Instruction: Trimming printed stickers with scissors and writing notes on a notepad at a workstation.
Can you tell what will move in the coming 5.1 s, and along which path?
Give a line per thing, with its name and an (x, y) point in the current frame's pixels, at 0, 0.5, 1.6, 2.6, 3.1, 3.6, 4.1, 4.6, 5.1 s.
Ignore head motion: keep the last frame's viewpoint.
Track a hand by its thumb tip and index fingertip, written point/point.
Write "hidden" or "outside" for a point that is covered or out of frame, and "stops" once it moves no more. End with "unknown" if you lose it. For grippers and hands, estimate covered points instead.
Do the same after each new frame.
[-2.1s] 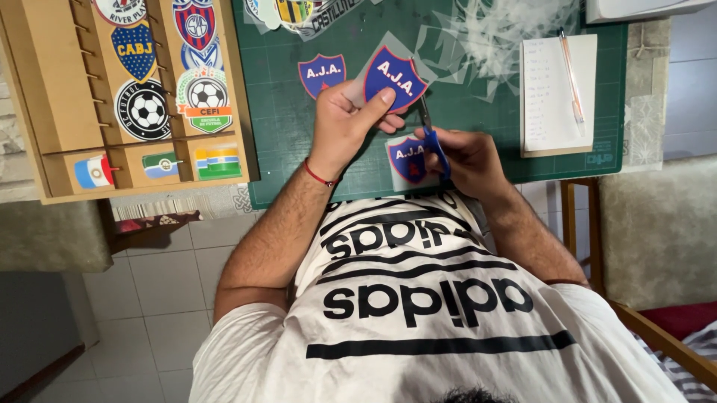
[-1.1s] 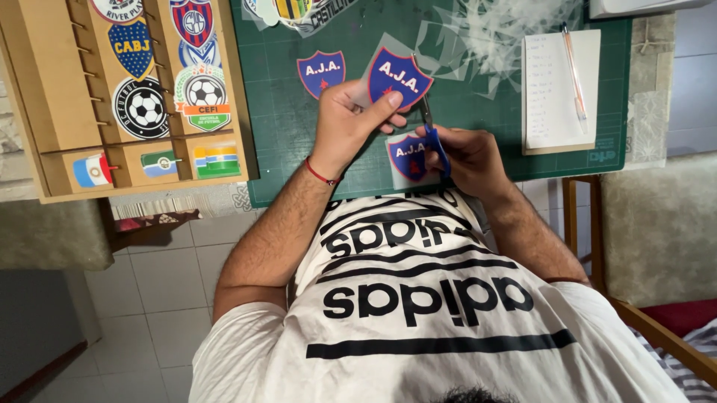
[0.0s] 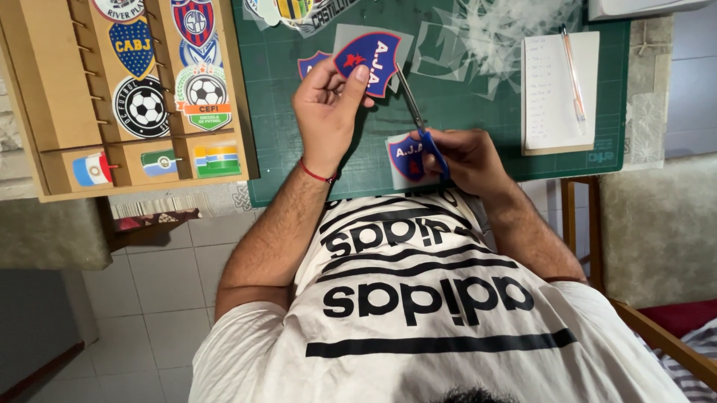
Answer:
blue and red A.J.A. shield sticker: (367, 63) (369, 63) (389, 75) (402, 82) (407, 84) (415, 89) (407, 86) (369, 67) (373, 64)
left hand: (364, 73)/(360, 63) (364, 74)/(362, 67) (393, 91)/(387, 83) (386, 86)/(390, 92) (392, 89)/(391, 102) (400, 93)/(403, 103) (400, 100)/(397, 85) (362, 69)/(355, 48) (381, 82)/(367, 66)
right hand: (425, 161)/(415, 136) (423, 159)/(414, 137) (426, 156)/(421, 131) (427, 154)/(423, 129) (428, 154)/(424, 128) (429, 153)/(425, 128) (429, 151)/(428, 126) (425, 162)/(417, 132) (424, 158)/(419, 130)

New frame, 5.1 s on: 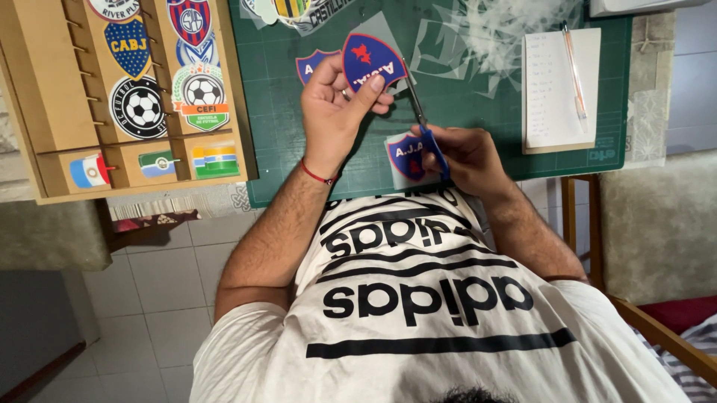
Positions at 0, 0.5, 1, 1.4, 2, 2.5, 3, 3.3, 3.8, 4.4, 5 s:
blue and red A.J.A. shield sticker: (372, 63) (373, 64) (373, 64) (373, 64) (370, 61) (369, 57) (385, 70) (384, 68) (381, 65) (380, 64) (389, 73)
left hand: (380, 81)/(366, 64) (382, 81)/(369, 66) (381, 81)/(369, 66) (381, 81)/(369, 69) (377, 79)/(365, 60) (370, 74)/(360, 55) (386, 87)/(376, 62) (384, 86)/(372, 59) (380, 83)/(365, 55) (377, 80)/(362, 50) (384, 86)/(371, 55)

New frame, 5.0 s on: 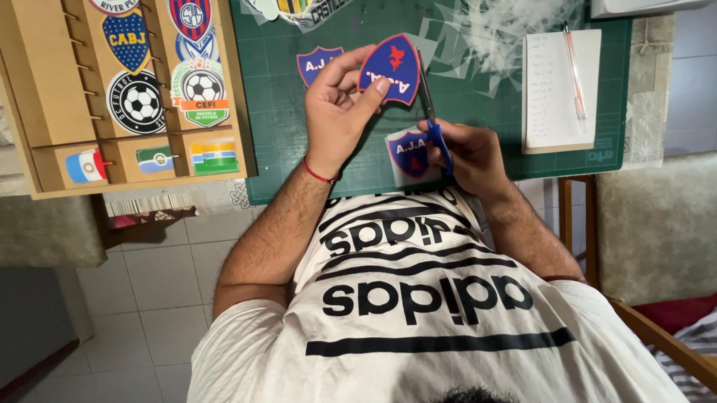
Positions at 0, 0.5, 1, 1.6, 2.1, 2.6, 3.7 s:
blue and red A.J.A. shield sticker: (391, 69) (389, 68) (397, 76) (400, 79) (395, 77) (396, 76) (320, 70)
left hand: (386, 83)/(373, 52) (381, 79)/(366, 50) (388, 86)/(376, 53) (389, 87)/(379, 55) (382, 82)/(368, 51) (383, 81)/(369, 51) (314, 46)/(327, 22)

